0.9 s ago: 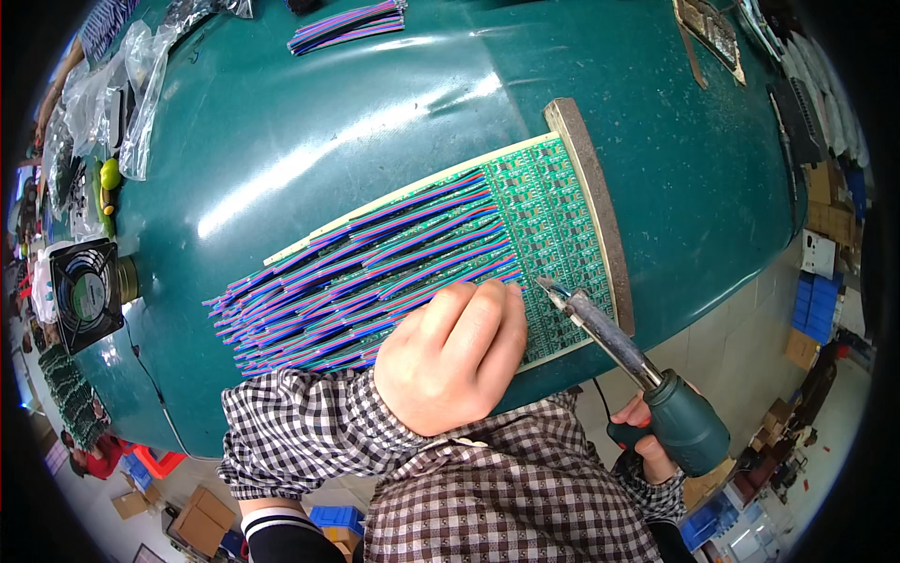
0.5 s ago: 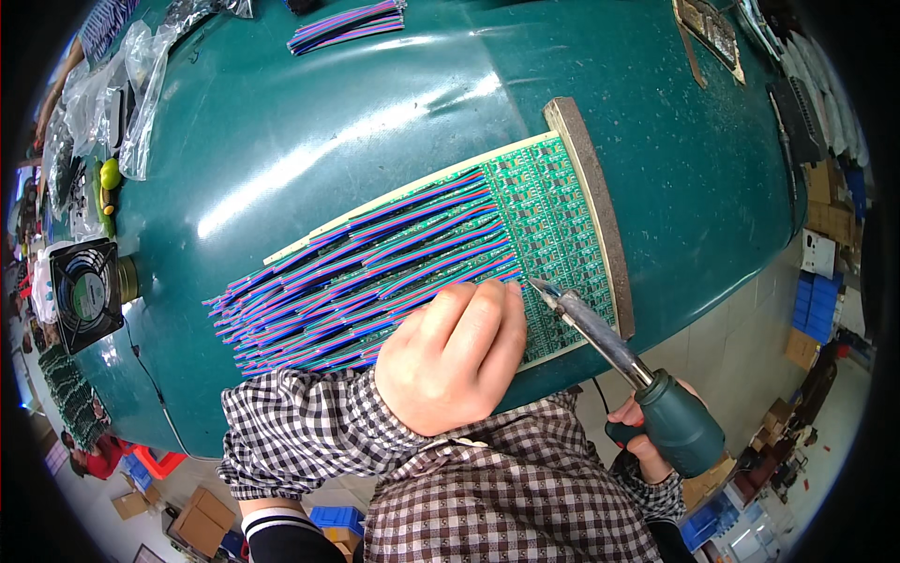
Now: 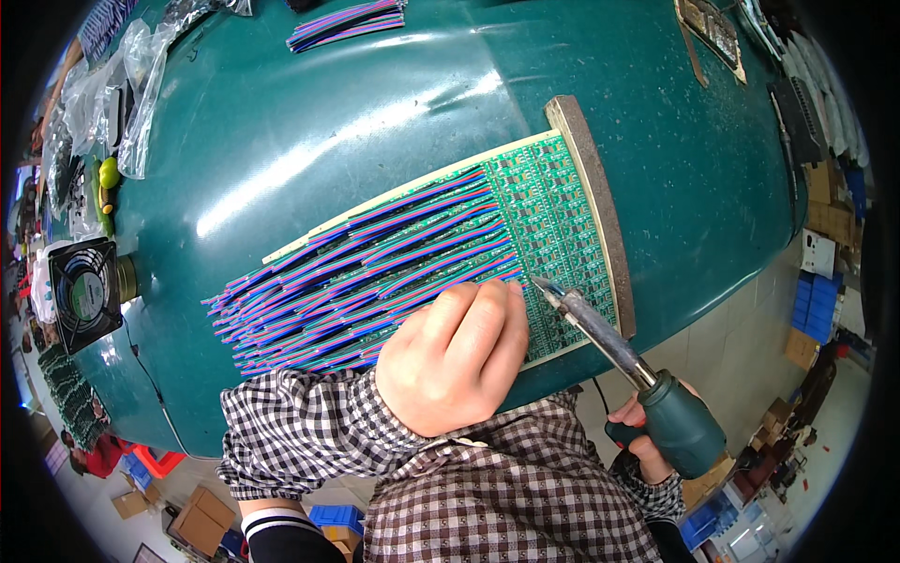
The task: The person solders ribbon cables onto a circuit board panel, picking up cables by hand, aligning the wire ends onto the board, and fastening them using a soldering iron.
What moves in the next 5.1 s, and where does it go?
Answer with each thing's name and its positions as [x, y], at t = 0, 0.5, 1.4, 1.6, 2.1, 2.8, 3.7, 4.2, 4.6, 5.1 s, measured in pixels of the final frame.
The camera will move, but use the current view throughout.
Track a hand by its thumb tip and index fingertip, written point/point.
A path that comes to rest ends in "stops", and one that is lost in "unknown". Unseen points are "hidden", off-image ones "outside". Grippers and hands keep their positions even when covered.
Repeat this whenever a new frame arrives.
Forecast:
green soldering gun: [657, 393] [664, 396] [654, 394] [659, 395] [661, 394] [655, 396] [654, 396] [660, 395] [730, 268] [717, 212]
left hand: [492, 328]/[509, 285] [491, 329]/[508, 286] [491, 323]/[507, 289] [490, 326]/[506, 290] [491, 326]/[508, 287] [493, 330]/[510, 294] [491, 331]/[508, 296] [491, 328]/[507, 295] [492, 328]/[509, 289] [339, 118]/[360, 87]
right hand: [615, 445]/[621, 412] [606, 454]/[633, 399] [616, 449]/[620, 413] [614, 451]/[619, 414] [613, 450]/[632, 404] [616, 452]/[618, 415] [614, 450]/[619, 415] [598, 456]/[630, 401] [744, 290]/[698, 256] [728, 233]/[690, 213]

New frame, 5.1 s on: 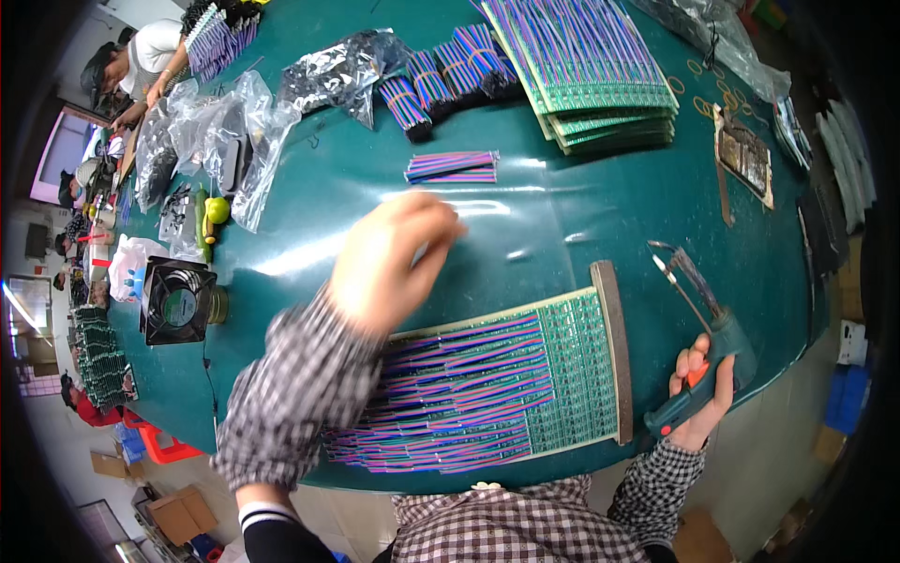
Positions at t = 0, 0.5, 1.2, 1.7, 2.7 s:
green soldering gun: [724, 335] [729, 339] [729, 336] [731, 363] [672, 480]
multicolored ribbon cable: hidden [450, 253] [469, 243] [528, 382] [538, 395]
left hand: [438, 252]/[457, 232] [436, 219]/[449, 197] [452, 242]/[454, 232] [497, 399]/[513, 383] [525, 424]/[547, 400]
right hand: [731, 353]/[701, 337] [736, 362]/[705, 343] [735, 358]/[706, 338] [737, 386]/[704, 367] [635, 524]/[655, 473]

